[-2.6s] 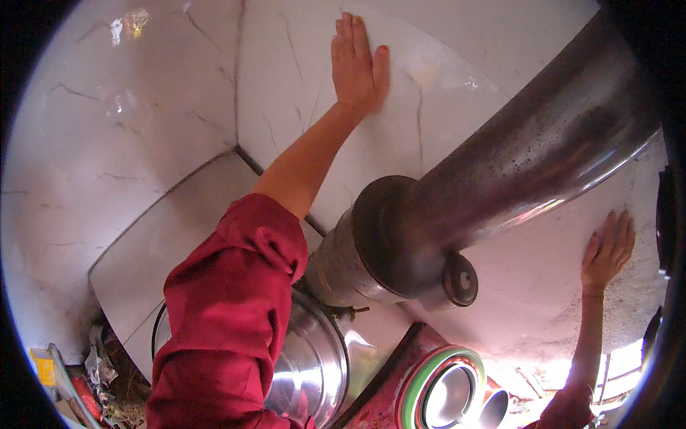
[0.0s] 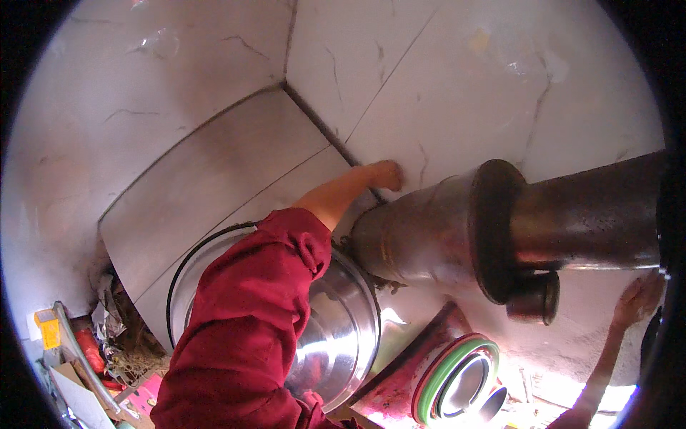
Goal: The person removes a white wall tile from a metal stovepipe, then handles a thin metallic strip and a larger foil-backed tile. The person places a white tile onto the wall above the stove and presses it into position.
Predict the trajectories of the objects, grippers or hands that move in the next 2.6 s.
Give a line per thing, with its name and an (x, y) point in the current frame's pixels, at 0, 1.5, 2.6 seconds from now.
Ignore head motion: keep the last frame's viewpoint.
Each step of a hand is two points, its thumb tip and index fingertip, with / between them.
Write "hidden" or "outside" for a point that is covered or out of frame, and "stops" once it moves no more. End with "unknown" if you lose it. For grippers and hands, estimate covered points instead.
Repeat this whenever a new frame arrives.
left hand: (393, 182)/(390, 185) outside (536, 130)/(542, 148)

